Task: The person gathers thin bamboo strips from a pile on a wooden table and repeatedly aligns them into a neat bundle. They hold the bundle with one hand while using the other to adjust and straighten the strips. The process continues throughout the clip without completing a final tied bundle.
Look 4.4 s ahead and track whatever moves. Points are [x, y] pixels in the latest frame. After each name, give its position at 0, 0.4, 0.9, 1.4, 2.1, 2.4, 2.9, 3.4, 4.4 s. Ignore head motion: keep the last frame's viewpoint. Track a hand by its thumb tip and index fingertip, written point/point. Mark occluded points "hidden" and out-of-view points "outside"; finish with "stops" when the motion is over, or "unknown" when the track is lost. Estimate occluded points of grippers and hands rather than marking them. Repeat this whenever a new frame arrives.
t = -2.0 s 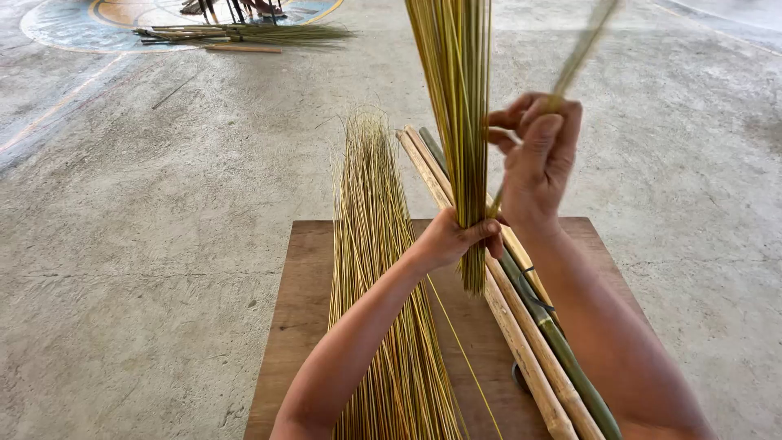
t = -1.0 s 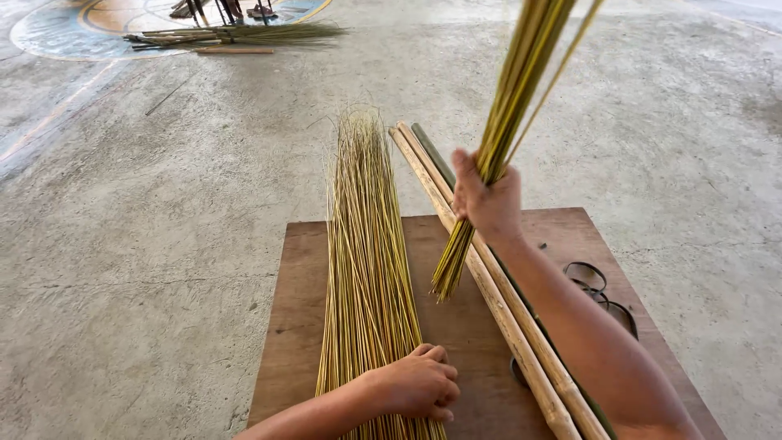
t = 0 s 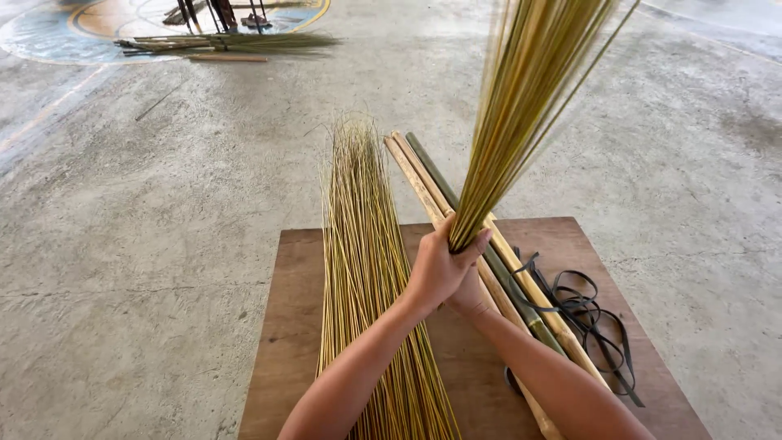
bundle of thin bamboo strips: [503, 134] [473, 137] [481, 136] [374, 133] [343, 137] [348, 135] [349, 137] [357, 134] [366, 138]
few thin bamboo strips: hidden hidden hidden hidden [455, 295] [438, 323] [449, 296] [447, 314] [457, 295]
left hand: [486, 234]/[479, 227] [481, 242]/[465, 255] [474, 239]/[458, 260] [415, 211]/[404, 250] [392, 197]/[387, 236] [397, 200]/[392, 238] [398, 204]/[389, 244] stops
right hand: [427, 265]/[441, 242] [421, 268]/[428, 246] [424, 275]/[426, 259] [408, 279]/[421, 282] [424, 269]/[429, 272] [408, 300]/[416, 308] [425, 269]/[424, 266] [413, 295]/[426, 296] [429, 262]/[434, 267]

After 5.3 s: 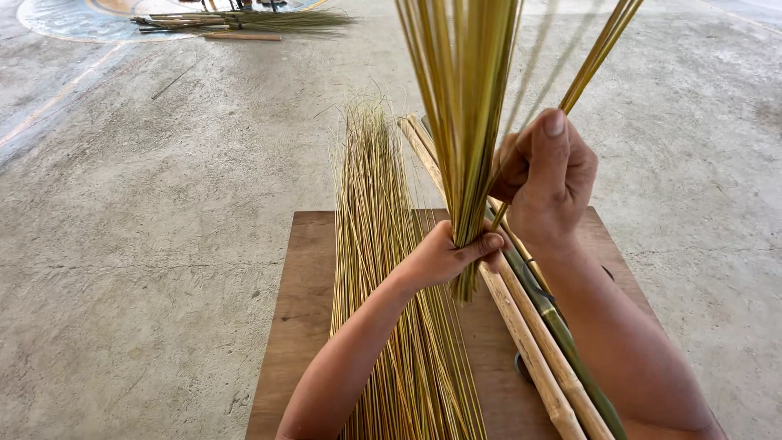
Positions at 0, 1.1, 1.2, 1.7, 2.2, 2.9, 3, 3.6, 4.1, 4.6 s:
bundle of thin bamboo strips: [467, 128] [505, 127] [518, 131] [541, 131] [493, 123] [519, 117] [508, 122] [446, 117] [352, 115] [325, 119]
left hand: [497, 238]/[506, 242] [489, 243]/[488, 233] [499, 261]/[494, 224] [485, 267]/[471, 226] [483, 242]/[456, 180] [494, 239]/[481, 249] [494, 235]/[485, 245] [461, 201]/[447, 229] [400, 179]/[396, 217] [386, 170]/[380, 211]
right hand: [563, 118]/[534, 170] [478, 248]/[469, 201] [460, 246]/[460, 234] [462, 200]/[464, 216] [438, 233]/[440, 236] [440, 273]/[436, 257] [430, 270]/[433, 254] [441, 257]/[439, 256] [418, 293]/[424, 302] [441, 266]/[440, 268]

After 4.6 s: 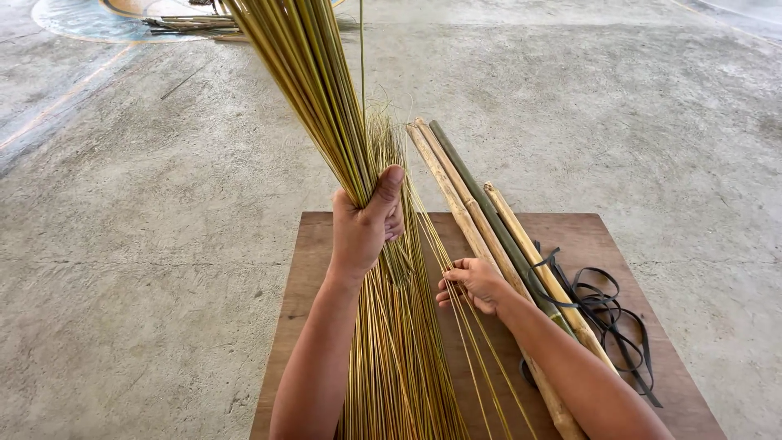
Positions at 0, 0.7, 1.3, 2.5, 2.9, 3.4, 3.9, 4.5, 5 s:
bundle of thin bamboo strips: [334, 122] [353, 124] [354, 124] [458, 121] [488, 116] [568, 88] [579, 91] [498, 125] [489, 133]
few thin bamboo strips: [459, 293] [466, 295] [465, 298] [572, 161] [538, 101] hidden hidden hidden hidden
left hand: [393, 173]/[387, 214] [402, 181]/[405, 213] [403, 179]/[402, 214] [479, 211]/[490, 218] [494, 227]/[487, 236] [466, 248]/[466, 254] [483, 412]/[476, 391] [502, 305]/[469, 303] [494, 237]/[487, 242]
right hand: [446, 270]/[445, 271] [454, 264]/[446, 269] [443, 270]/[447, 278] [557, 141]/[543, 171] [528, 118]/[511, 147] [530, 74]/[522, 124] [553, 61]/[545, 115] [456, 213]/[457, 225] [438, 273]/[453, 249]

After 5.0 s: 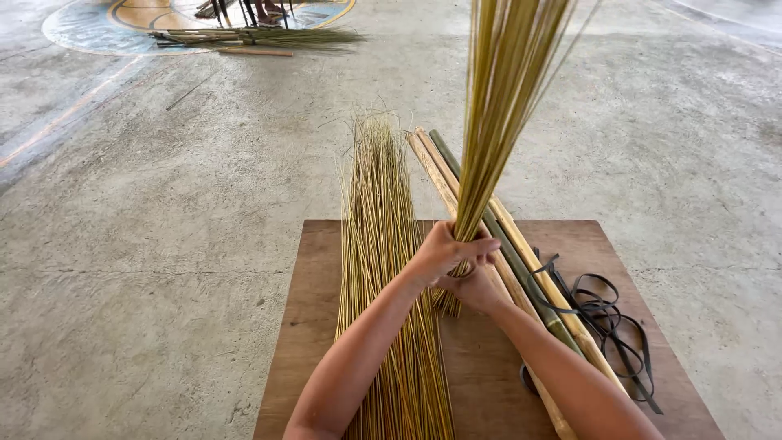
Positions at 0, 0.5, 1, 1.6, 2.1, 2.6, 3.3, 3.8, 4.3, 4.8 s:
bundle of thin bamboo strips: [489, 141] [529, 141] [448, 135] [410, 130] [399, 132] [427, 134] [481, 146] [522, 141] [521, 152] [520, 150]
few thin bamboo strips: hidden hidden hidden [455, 305] [464, 301] [496, 284] hidden hidden hidden hidden
left hand: [494, 243]/[487, 248] [500, 262]/[487, 270] [464, 229]/[451, 261] [441, 207]/[432, 240] [435, 203]/[424, 236] [440, 205]/[438, 239] [502, 242]/[491, 252] [504, 254]/[484, 252] [476, 237]/[439, 182] [505, 259]/[495, 268]
right hand: [439, 278]/[454, 255] [436, 289]/[437, 281] [433, 287]/[442, 279] [440, 275]/[441, 276] [442, 266]/[446, 271] [496, 207]/[497, 233] [477, 169]/[465, 147] [477, 155]/[486, 178] [469, 200]/[473, 221] [441, 293]/[443, 286]

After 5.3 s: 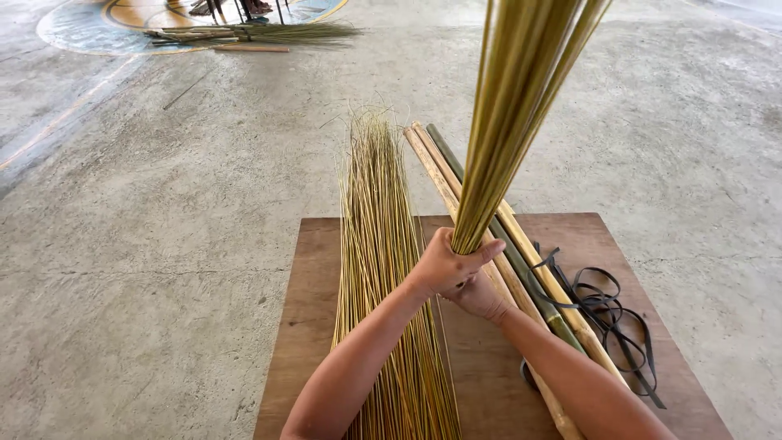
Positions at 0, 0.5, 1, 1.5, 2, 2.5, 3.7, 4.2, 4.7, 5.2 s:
bundle of thin bamboo strips: [499, 141] [413, 133] [393, 130] [353, 130] [352, 134] [355, 135] [382, 138] stops
few thin bamboo strips: hidden hidden [476, 318] [469, 320] [469, 320] [479, 309] [484, 318] [485, 320] [487, 306] [480, 302]
left hand: [499, 248]/[490, 263] [452, 219]/[437, 250] [434, 206]/[411, 242] [420, 198]/[411, 231] [420, 196]/[411, 229] [420, 196]/[411, 228] [431, 201]/[418, 235] [430, 199]/[411, 237] [429, 199]/[418, 233] [427, 199]/[409, 235]
right hand: [437, 288]/[441, 260] [430, 286]/[443, 292] [441, 284]/[446, 291] [440, 296]/[451, 306] [436, 295]/[454, 292] [457, 276]/[463, 280] [458, 287]/[472, 302] [452, 294]/[468, 306] [469, 256]/[462, 260] [466, 255]/[457, 262]

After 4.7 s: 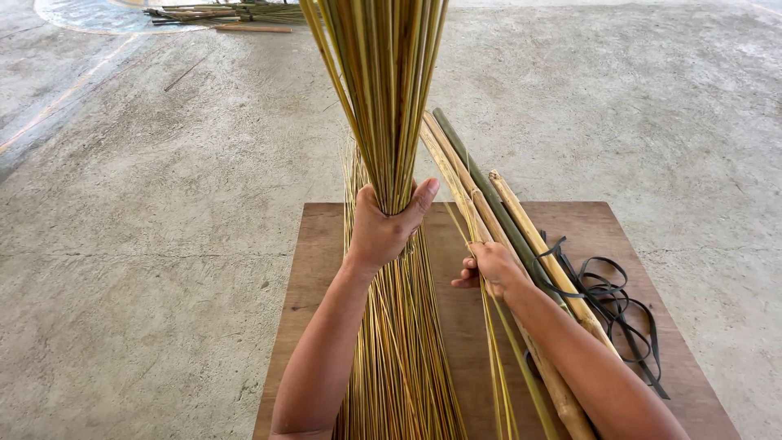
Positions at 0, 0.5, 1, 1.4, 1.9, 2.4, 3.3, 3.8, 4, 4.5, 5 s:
bundle of thin bamboo strips: [386, 122] [387, 121] [444, 118] [447, 124] [464, 129] [516, 108] [491, 130] [494, 132] [483, 129] [490, 129] [356, 123]
few thin bamboo strips: [489, 293] [482, 289] [559, 169] [577, 113] hidden hidden hidden hidden hidden hidden hidden
left hand: [432, 184]/[421, 219] [430, 184]/[412, 221] [466, 192]/[474, 215] [484, 217]/[496, 229] [477, 211]/[480, 237] [494, 237]/[465, 180] [494, 227]/[486, 226] [501, 221]/[490, 227] [501, 229]/[483, 237] [498, 230]/[485, 240] [424, 189]/[416, 226]
right hand: [471, 244]/[464, 247] [468, 242]/[459, 249] [588, 109]/[560, 157] [589, 103]/[555, 130] [442, 152]/[453, 92] [475, 112]/[478, 143] [445, 249]/[448, 220] [446, 251]/[446, 238] [447, 259]/[446, 241] [442, 262]/[444, 243] [429, 276]/[442, 262]

